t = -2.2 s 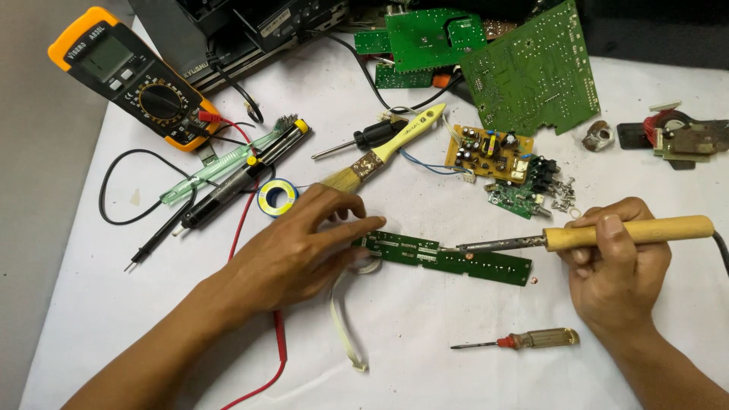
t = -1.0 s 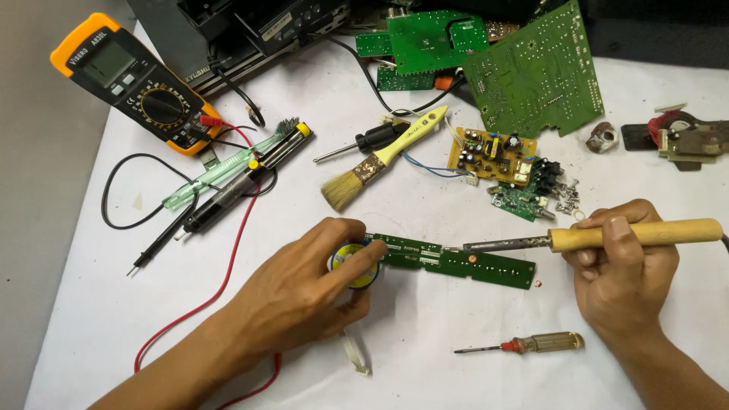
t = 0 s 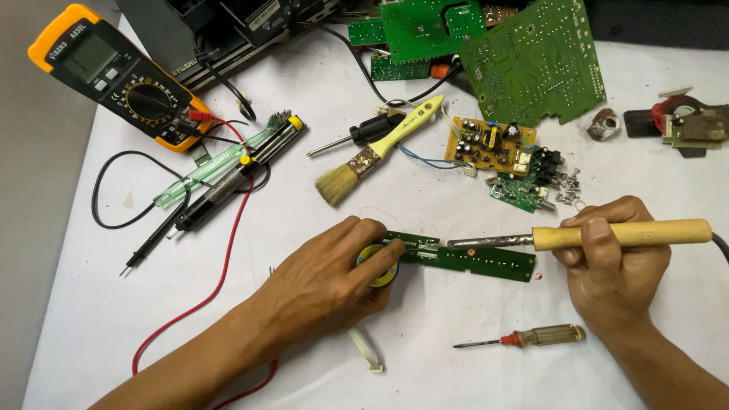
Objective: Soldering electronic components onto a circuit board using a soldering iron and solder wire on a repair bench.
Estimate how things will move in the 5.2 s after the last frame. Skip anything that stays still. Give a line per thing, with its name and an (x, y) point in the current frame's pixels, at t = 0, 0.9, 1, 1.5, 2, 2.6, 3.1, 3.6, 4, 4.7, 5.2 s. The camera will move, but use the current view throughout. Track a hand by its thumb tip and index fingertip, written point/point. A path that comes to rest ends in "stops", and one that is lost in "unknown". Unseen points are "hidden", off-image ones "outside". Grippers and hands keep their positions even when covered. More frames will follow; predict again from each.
blue and yellow solder wire spool: (377, 265) (378, 264) (378, 264) (379, 264) (379, 264) (377, 268) (309, 212) (300, 197) stops
long narrow green circuit board with ribbon cable: (444, 256) (444, 256) (444, 256) (444, 256) (444, 256) (444, 256) (444, 256) (444, 256) (442, 252) (437, 240) (436, 241)
left hand: (384, 274)/(398, 245) (384, 275)/(398, 244) (384, 275)/(398, 244) (385, 277)/(398, 244) (386, 277)/(398, 242) (386, 278)/(398, 246) (334, 221)/(326, 188) (346, 224)/(340, 188) (384, 268)/(388, 225) (386, 253)/(389, 218) (386, 252)/(389, 222)
right hand: (593, 217)/(585, 232) (589, 216)/(580, 229) (588, 216)/(579, 229) (588, 217)/(579, 229) (586, 216)/(580, 229) (593, 214)/(582, 229) (609, 207)/(595, 223) (612, 206)/(601, 223) (611, 208)/(598, 221) (606, 206)/(594, 226) (590, 206)/(584, 224)

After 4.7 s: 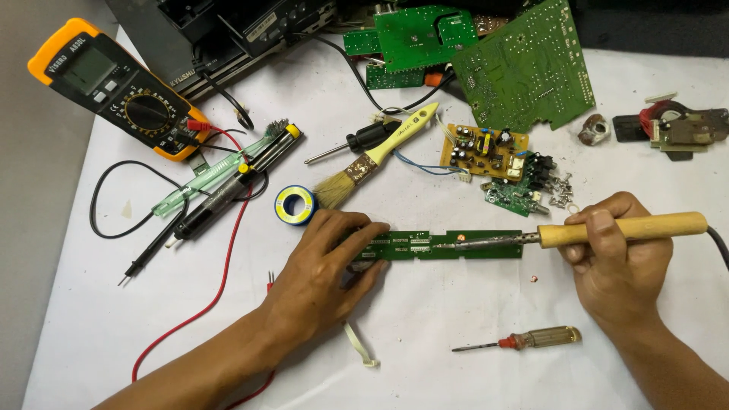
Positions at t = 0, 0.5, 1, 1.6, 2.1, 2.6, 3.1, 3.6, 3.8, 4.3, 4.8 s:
wooden-handled soldering iron: (569, 235) (562, 234) (560, 233) (561, 235) (561, 233) (560, 235) (552, 239) stops
right hand: (598, 209)/(588, 228) (583, 209)/(577, 227) (581, 210)/(576, 226) (581, 212)/(579, 229) (584, 208)/(578, 225) (583, 211)/(566, 227) (567, 218)/(556, 231) (567, 218)/(558, 233) (567, 218)/(557, 232) (574, 216)/(564, 230) (568, 218)/(557, 233)

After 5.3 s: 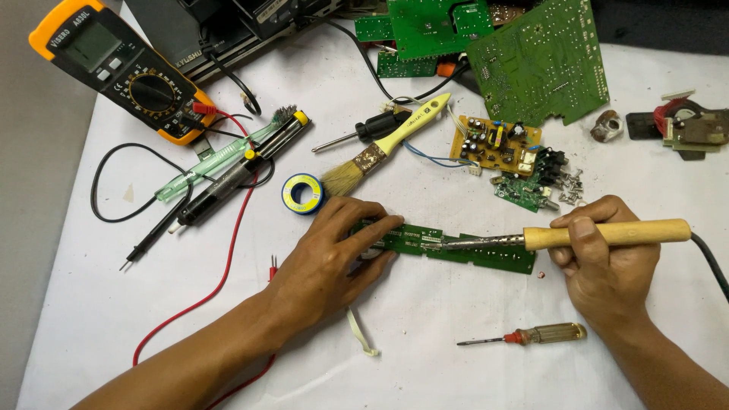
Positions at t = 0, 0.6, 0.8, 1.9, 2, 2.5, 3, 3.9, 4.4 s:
right hand: (579, 215)/(568, 230) (583, 212)/(572, 228) (585, 212)/(573, 227) (582, 214)/(573, 228) (583, 213)/(573, 228) (589, 210)/(577, 226) (586, 212)/(580, 227) (596, 206)/(588, 226) (590, 210)/(579, 228)

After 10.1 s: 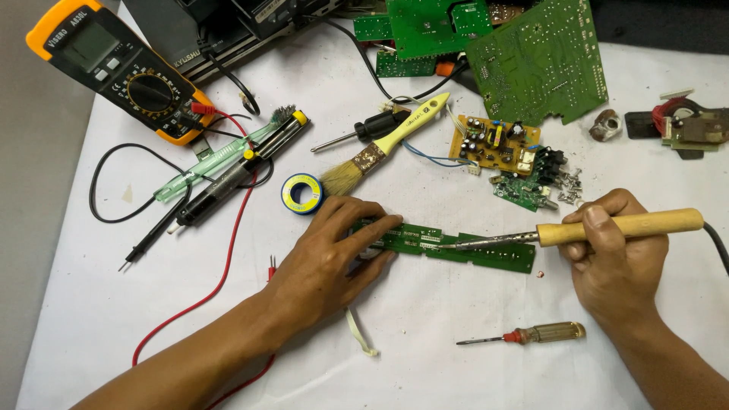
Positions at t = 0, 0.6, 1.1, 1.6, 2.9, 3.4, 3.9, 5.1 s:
wooden-handled soldering iron: (571, 232) (575, 230) (573, 231) (572, 232) (592, 217) stops
left hand: (394, 249)/(402, 217) (394, 249)/(402, 217) (394, 249)/(402, 218) (394, 249)/(403, 218) (394, 250)/(399, 227) (393, 249)/(400, 230) (391, 248)/(400, 230) (350, 213)/(352, 184)
right hand: (592, 207)/(588, 227) (600, 205)/(595, 223) (595, 205)/(592, 224) (594, 206)/(590, 226) (629, 191)/(616, 212) (636, 188)/(613, 208) stops

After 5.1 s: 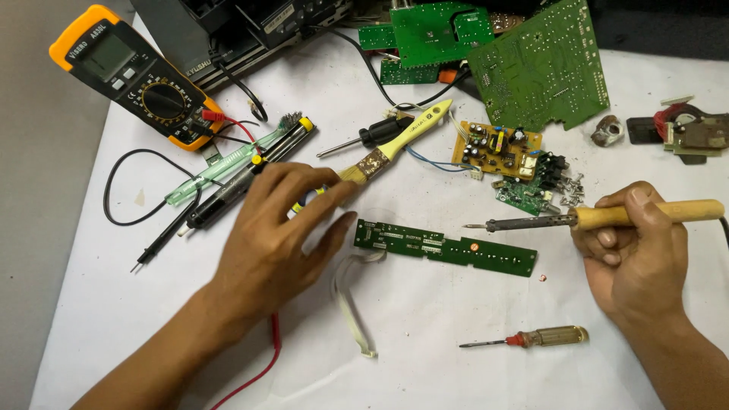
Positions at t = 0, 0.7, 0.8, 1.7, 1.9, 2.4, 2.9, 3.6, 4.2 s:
wooden-handled soldering iron: (593, 218) (594, 217) (594, 217) (586, 231) (585, 233) (575, 242) (571, 244) (570, 244) (578, 239)
blue and yellow solder wire spool: (305, 202) (292, 205) (314, 220) (397, 295) stops
left hand: (354, 216)/(356, 188) (311, 202)/(311, 192) (343, 215)/(339, 201) (423, 313)/(423, 268) stops
right hand: (633, 193)/(611, 214) (634, 192)/(610, 214) (635, 192)/(610, 213) (616, 208)/(611, 224) (612, 211)/(602, 227) (596, 220)/(589, 237) (590, 220)/(583, 237) (589, 221)/(583, 239) (599, 217)/(592, 232)

